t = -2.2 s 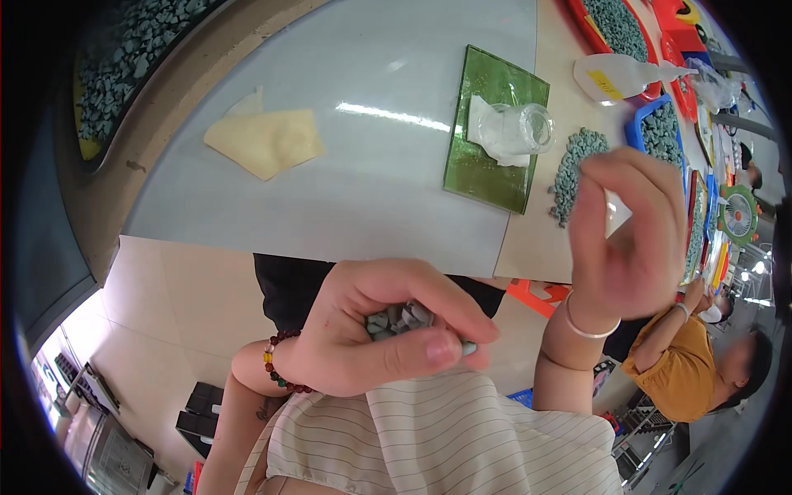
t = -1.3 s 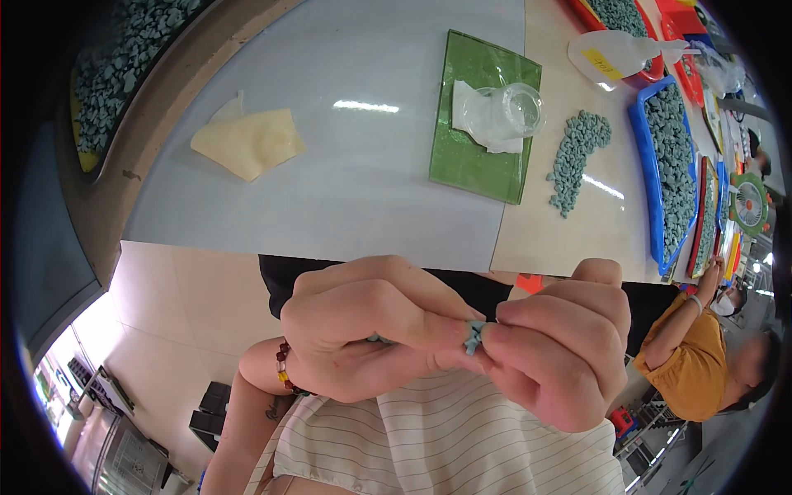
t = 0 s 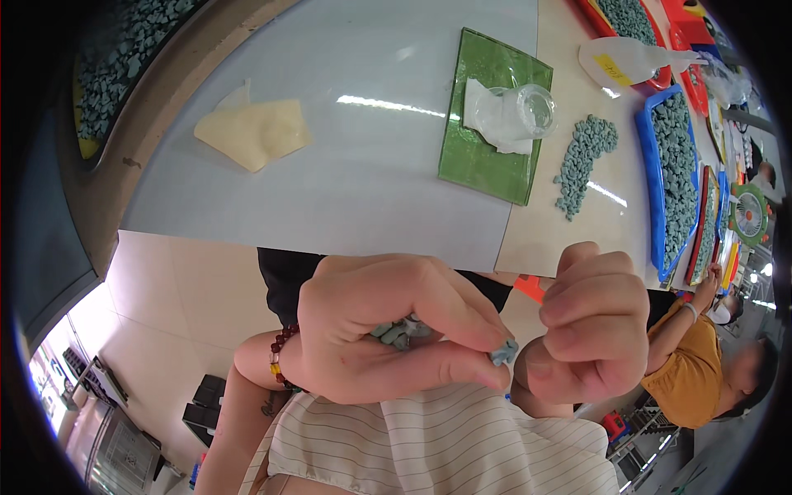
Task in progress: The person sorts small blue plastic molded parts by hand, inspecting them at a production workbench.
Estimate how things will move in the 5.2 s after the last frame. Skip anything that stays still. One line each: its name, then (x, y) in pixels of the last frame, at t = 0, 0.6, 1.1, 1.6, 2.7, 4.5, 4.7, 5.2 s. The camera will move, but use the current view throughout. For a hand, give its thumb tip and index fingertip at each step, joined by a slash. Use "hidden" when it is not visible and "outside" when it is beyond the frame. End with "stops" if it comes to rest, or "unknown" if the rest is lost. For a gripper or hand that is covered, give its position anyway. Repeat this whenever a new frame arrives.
handful of blue-gray plastic parts: (398, 332) (406, 332) (396, 287) (423, 318) hidden (395, 304) (394, 307) (391, 324)
tiny blue plastic peg: hidden hidden hidden (565, 217) (507, 319) (526, 333) (507, 324) (482, 320)
left hand: (494, 377)/(473, 346) (487, 376)/(479, 346) (384, 193)/(430, 229) (446, 255)/(444, 323) (476, 313)/(481, 313) (469, 326)/(457, 301) (454, 328)/(461, 293) (466, 340)/(442, 305)
right hand: (500, 337)/(537, 331) (482, 365)/(540, 379) (695, 213)/(710, 203) (576, 231)/(586, 220) (501, 311)/(526, 301) (510, 319)/(525, 311) (497, 310)/(515, 306) (475, 307)/(502, 297)

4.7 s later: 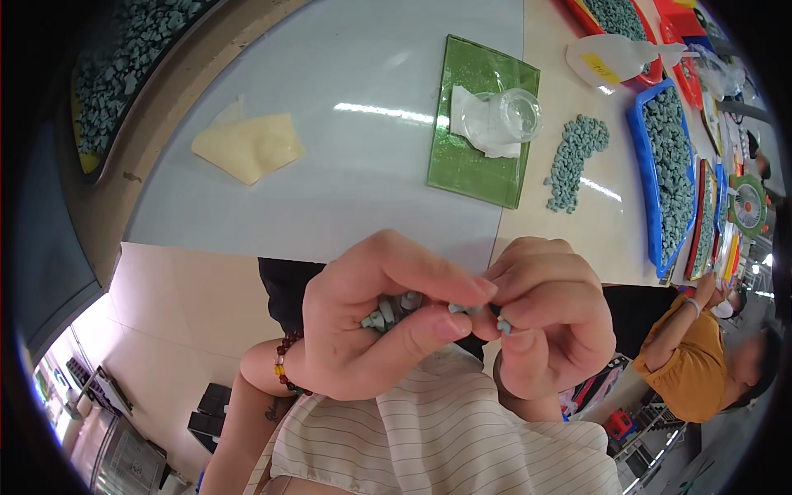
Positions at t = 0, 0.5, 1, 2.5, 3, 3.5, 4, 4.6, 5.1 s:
handful of blue-gray plastic parts: (392, 311) (390, 327) (413, 316) (443, 304) (427, 320) (407, 300) (379, 310) (387, 317) (387, 335)
blue molded plastic part: (462, 308) (470, 321) (500, 338) hidden hidden hidden hidden hidden hidden
blue molded plastic part: hidden hidden hidden hidden hidden hidden hidden (464, 319) (484, 336)
tiny blue plastic peg: (504, 325) (479, 322) hidden hidden hidden hidden hidden hidden hidden
tiny blue plastic peg: hidden hidden hidden hidden (508, 326) (527, 226) (533, 128) (540, 328) (496, 335)
left hand: (451, 330)/(457, 296) (464, 341)/(439, 308) (488, 353)/(475, 312) (508, 309)/(509, 306) (484, 341)/(480, 326) (479, 337)/(463, 311) (438, 297)/(467, 326) (465, 353)/(468, 302) (484, 368)/(456, 327)
right hand: (494, 311)/(510, 308) (472, 309)/(497, 299) (480, 343)/(509, 309) (564, 264)/(583, 262) (497, 321)/(516, 320) (539, 276)/(567, 248) (568, 142)/(573, 128) (544, 319)/(541, 305) (498, 326)/(511, 313)

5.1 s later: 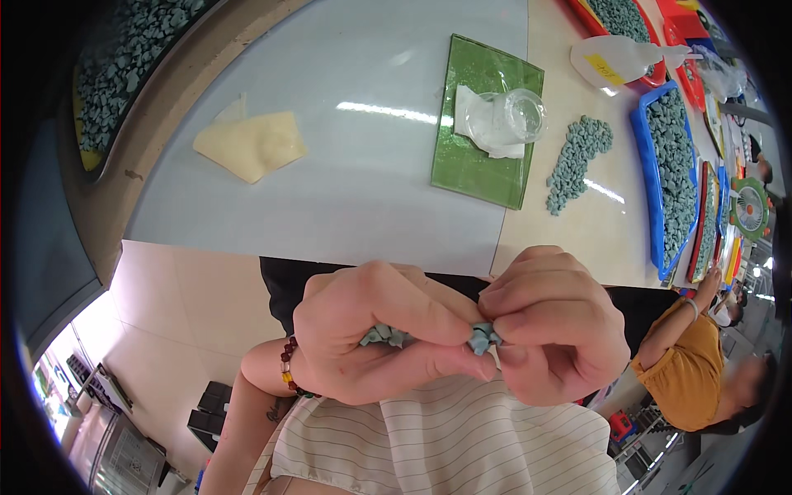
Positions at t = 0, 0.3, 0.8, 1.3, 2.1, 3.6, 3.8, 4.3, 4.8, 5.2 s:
handful of blue-gray plastic parts: (384, 335) (383, 342) (403, 327) (374, 272) (394, 315) (368, 323) (355, 335) (366, 315) (363, 318) (369, 311)
blue molded plastic part: hidden hidden hidden hidden hidden (438, 340) (444, 340) (457, 339) (468, 339) (464, 342)
tiny blue plastic peg: hidden hidden hidden hidden hidden (533, 127) (545, 140) (522, 349) (478, 335) hidden
left hand: (481, 370)/(452, 328) (479, 365)/(452, 339) (482, 371)/(466, 327) (394, 196)/(398, 211) (445, 310)/(471, 312) (425, 357)/(447, 320) (423, 371)/(460, 340) (450, 353)/(469, 321) (458, 359)/(447, 330) (464, 364)/(442, 331)
right hand: (496, 328)/(509, 314) (484, 340)/(500, 323) (485, 365)/(501, 325) (691, 198)/(701, 189) (613, 191)/(618, 185) (561, 133)/(570, 127) (564, 150)/(575, 143) (497, 327)/(525, 327) (464, 329)/(494, 316) (463, 332)/(492, 328)

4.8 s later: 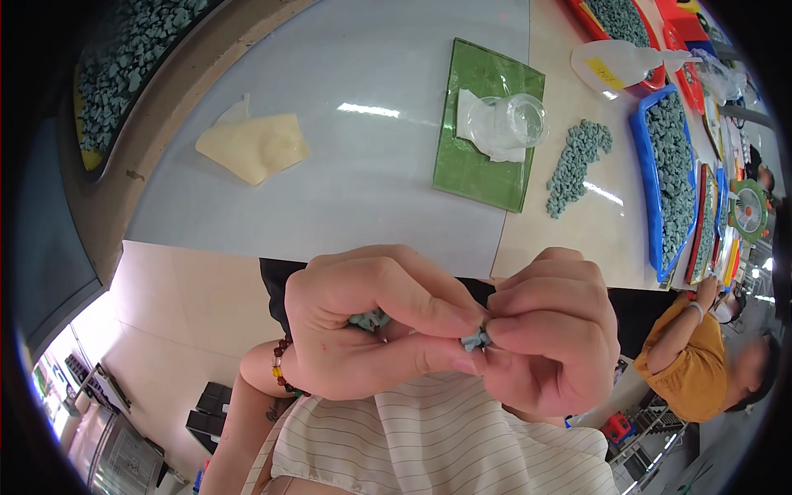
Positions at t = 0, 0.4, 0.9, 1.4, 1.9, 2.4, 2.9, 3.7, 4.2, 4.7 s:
handful of blue-gray plastic parts: (369, 321) (374, 314) (407, 312) (365, 261) hidden hidden hidden (363, 340) (350, 328) (361, 322)
blue molded plastic part: (474, 340) (469, 344) (489, 361) hidden hidden hidden hidden hidden hidden hidden
blue molded plastic part: hidden hidden hidden hidden hidden hidden hidden hidden (445, 336) (463, 330)
tiny blue plastic peg: hidden hidden hidden hidden hidden (499, 331) (518, 255) (534, 131) (504, 351) (502, 340)
left hand: (463, 361)/(453, 332) (470, 366)/(448, 333) (478, 382)/(471, 328) (347, 200)/(384, 207) (473, 329)/(482, 317) (475, 332)/(462, 328) (473, 333)/(461, 325) (449, 371)/(459, 361) (445, 374)/(430, 323) (458, 339)/(447, 311)
right hand: (469, 330)/(501, 318) (469, 334)/(498, 329) (478, 346)/(509, 316) (648, 199)/(660, 185) (584, 222)/(592, 219) (489, 322)/(506, 311) (479, 319)/(504, 308) (562, 142)/(574, 133) (489, 339)/(511, 331) (496, 330)/(511, 313)

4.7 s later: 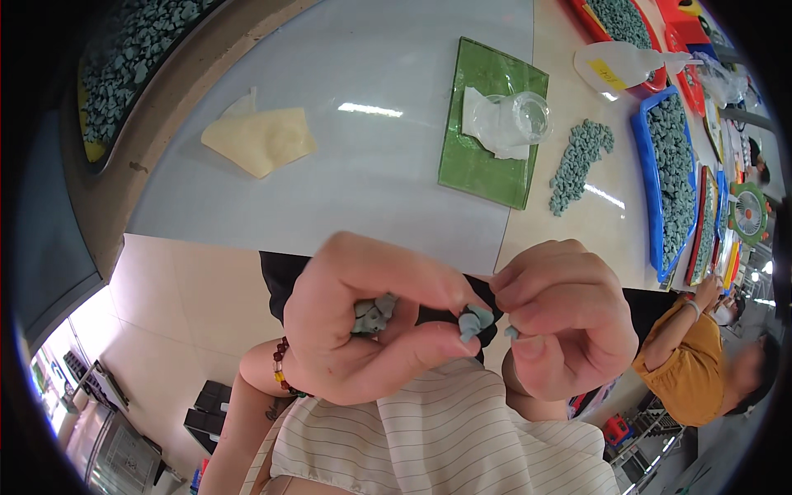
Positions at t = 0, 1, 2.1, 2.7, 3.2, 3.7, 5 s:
handful of blue-gray plastic parts: (372, 314) (405, 310) hidden hidden (425, 328) (369, 308) (406, 298)
blue molded plastic part: (474, 322) (502, 357) hidden hidden hidden hidden hidden
blue molded plastic part: hidden hidden hidden hidden hidden (441, 342) (486, 328)
tiny blue plastic peg: hidden hidden (617, 182) (500, 320) (547, 134) (554, 287) hidden
left hand: (468, 332)/(459, 302) (490, 371)/(455, 314) (489, 321)/(485, 317) (467, 311)/(496, 295) (465, 331)/(479, 311) (456, 369)/(439, 341) (481, 348)/(473, 306)
right hand: (505, 323)/(519, 305) (491, 344)/(512, 319) (615, 196)/(625, 189) (499, 307)/(522, 301) (575, 147)/(587, 140) (558, 265)/(571, 258) (468, 342)/(506, 313)

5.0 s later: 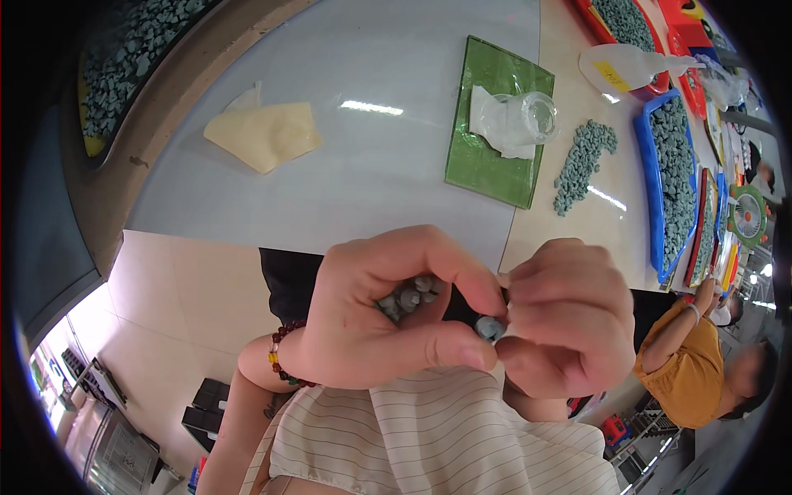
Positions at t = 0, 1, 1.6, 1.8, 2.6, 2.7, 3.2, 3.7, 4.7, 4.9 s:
handful of blue-gray plastic parts: (408, 298) (431, 302) hidden hidden (407, 327) (389, 320) (377, 298) (387, 317) (410, 304) (373, 269)
blue molded plastic part: hidden hidden hidden hidden hidden (447, 322) (457, 300) (485, 310) (564, 309) hidden
tiny blue plastic peg: hidden hidden hidden (498, 316) (553, 125) (549, 127) (565, 297) (507, 313) hidden hidden
left hand: (484, 347)/(477, 305) (480, 304)/(472, 338) (481, 312)/(474, 303) (477, 309)/(476, 308) (448, 350)/(452, 323) (447, 358)/(467, 326) (448, 315)/(463, 283) (477, 329)/(450, 304) (458, 316)/(470, 296) (348, 191)/(392, 211)
right hand: (471, 342)/(510, 312) (605, 172)/(611, 163) (486, 309)/(508, 299) (485, 308)/(509, 293) (581, 132)/(592, 124) (575, 133)/(586, 125) (574, 297)/(572, 272) (497, 305)/(514, 295) (553, 296)/(595, 245) (689, 192)/(702, 184)

